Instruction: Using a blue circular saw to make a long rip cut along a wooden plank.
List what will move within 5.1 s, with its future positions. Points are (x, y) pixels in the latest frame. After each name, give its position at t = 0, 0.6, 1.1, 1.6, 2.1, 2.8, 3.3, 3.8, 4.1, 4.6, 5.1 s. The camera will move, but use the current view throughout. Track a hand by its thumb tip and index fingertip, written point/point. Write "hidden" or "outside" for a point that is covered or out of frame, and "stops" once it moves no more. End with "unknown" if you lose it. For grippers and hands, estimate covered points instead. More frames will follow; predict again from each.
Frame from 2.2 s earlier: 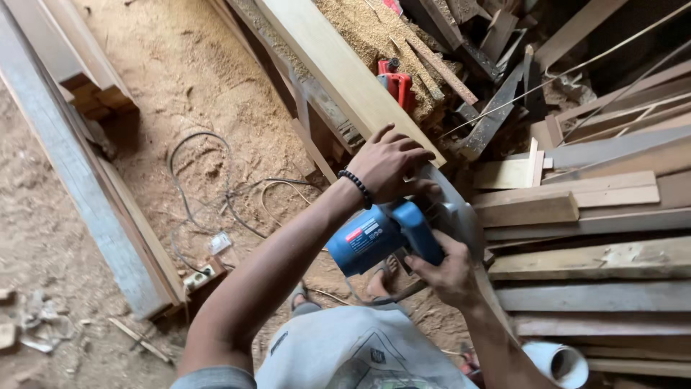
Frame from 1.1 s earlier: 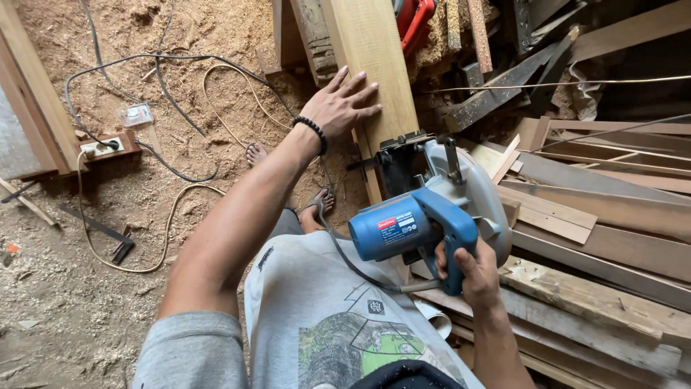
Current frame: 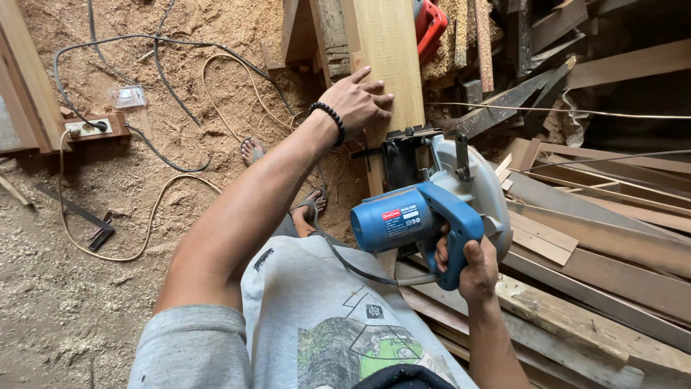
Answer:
blue circular saw: (432, 205) (428, 163) (423, 89) (416, 20) outside outside outside outside outside outside outside
left hand: (372, 127)/(397, 123) (368, 62)/(391, 61) (359, 12)/(371, 11) outside (338, 25)/(336, 27) (333, 30)/(336, 48) outside outside outside outside outside
right hand: (472, 248)/(443, 236) (469, 191)/(440, 188) (464, 103)/(438, 121) (455, 8)/(425, 41) outside outside outside outside outside outside outside

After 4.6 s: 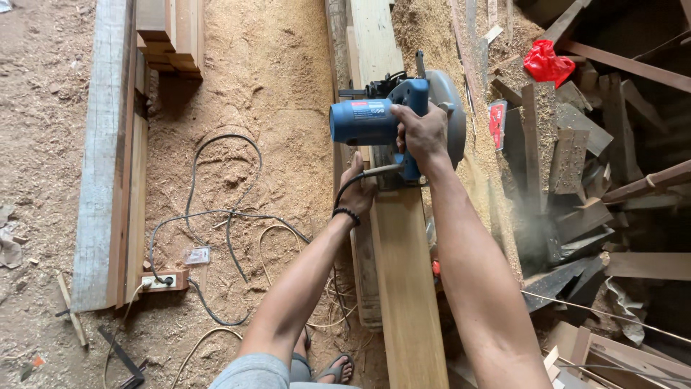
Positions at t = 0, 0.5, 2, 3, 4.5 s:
blue circular saw: (401, 124) (396, 94) outside outside outside
left hand: (377, 186)/(362, 150) (372, 166)/(358, 131) (367, 71)/(348, 38) (361, 30)/outside outside
right hand: (394, 107)/(401, 122) (390, 85)/(397, 97) outside outside outside

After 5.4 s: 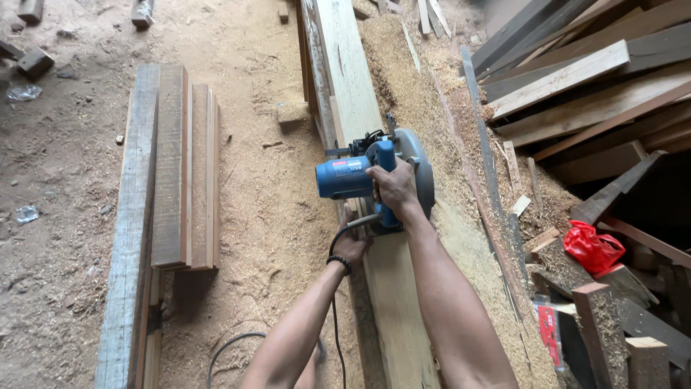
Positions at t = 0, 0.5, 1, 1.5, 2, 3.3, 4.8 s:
blue circular saw: (378, 177) (372, 152) (367, 127) (362, 103) (358, 84) (347, 53) (338, 12)
left hand: (374, 241)/(351, 206) (373, 218)/(358, 199) (364, 197)/(341, 168) (363, 167)/(351, 163) (360, 140)/(347, 138) (346, 121)/(321, 92) (336, 76)/(320, 58)
right hand: (370, 175)/(375, 183) (364, 150)/(369, 157) (360, 125)/(363, 132) (355, 103)/(358, 110) (352, 81)/(355, 88) (337, 46)/(341, 54) (329, 7)/(331, 16)

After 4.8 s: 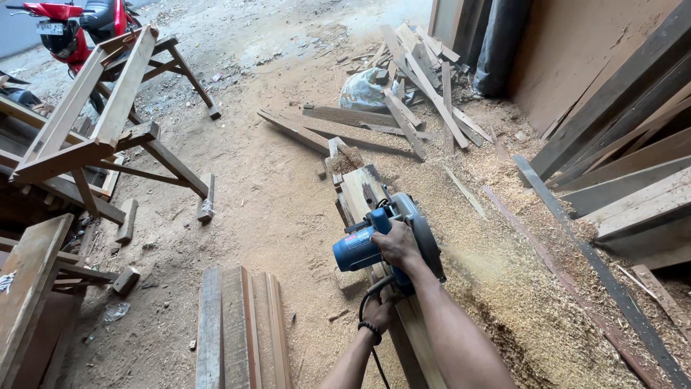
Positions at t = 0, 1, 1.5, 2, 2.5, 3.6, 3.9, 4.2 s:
blue circular saw: (387, 241) (371, 208) (364, 193) (356, 179) (353, 169) (349, 148) stops
left hand: (401, 298)/(375, 273) (384, 262)/(376, 251) (380, 239)/(367, 232) (372, 225)/(361, 219) (368, 215)/(354, 209) (363, 201)/(356, 197) (364, 198)/(356, 198) (360, 201)/(348, 197)
right hand: (375, 240)/(379, 245) (358, 207)/(360, 212) (350, 191)/(354, 195) (345, 176)/(349, 181) (338, 166)/(341, 169) (331, 149)/(334, 152) (333, 146)/(338, 150) (334, 145)/(338, 147)

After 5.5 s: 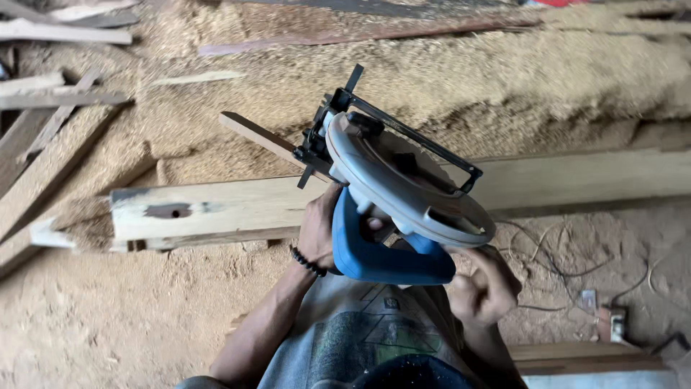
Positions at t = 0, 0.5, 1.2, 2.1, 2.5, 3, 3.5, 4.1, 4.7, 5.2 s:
blue circular saw: (391, 194) (638, 303) (679, 260) outside outside outside outside outside outside outside
left hand: (382, 230)/(358, 199) (651, 312)/(613, 287) (622, 277)/(611, 252) outside outside outside outside outside outside outside
right hand: (460, 283)/(463, 254) (621, 387)/(659, 382) outside outside outside outside outside outside outside outside

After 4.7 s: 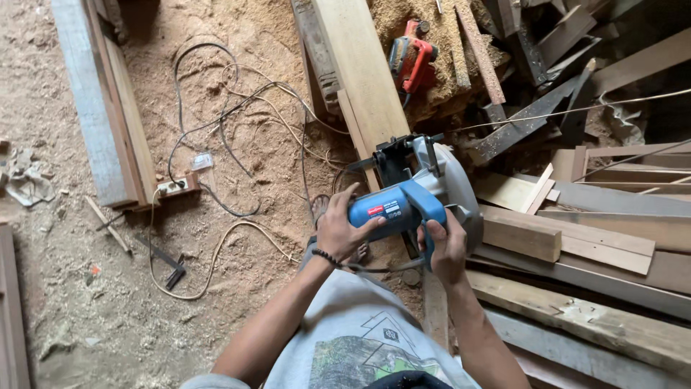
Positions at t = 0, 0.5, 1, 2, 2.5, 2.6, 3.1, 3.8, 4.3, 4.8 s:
blue circular saw: (413, 202) (415, 203) (408, 183) (382, 111) (368, 71) (365, 63) (354, 27) outside outside outside
left hand: (382, 227)/(359, 189) (378, 223)/(355, 200) (375, 202)/(351, 183) (354, 126)/(330, 118) (337, 82)/(308, 82) (330, 75)/(297, 82) (312, 41)/(290, 47) (304, 6)/(285, 11) outside outside
right hand: (432, 222)/(421, 233) (430, 224)/(419, 231) (425, 203)/(415, 209) (395, 117)/(388, 133) (379, 66)/(373, 87) (376, 57)/(372, 80) (360, 11)/(356, 39) outside/(344, 4) outside outside

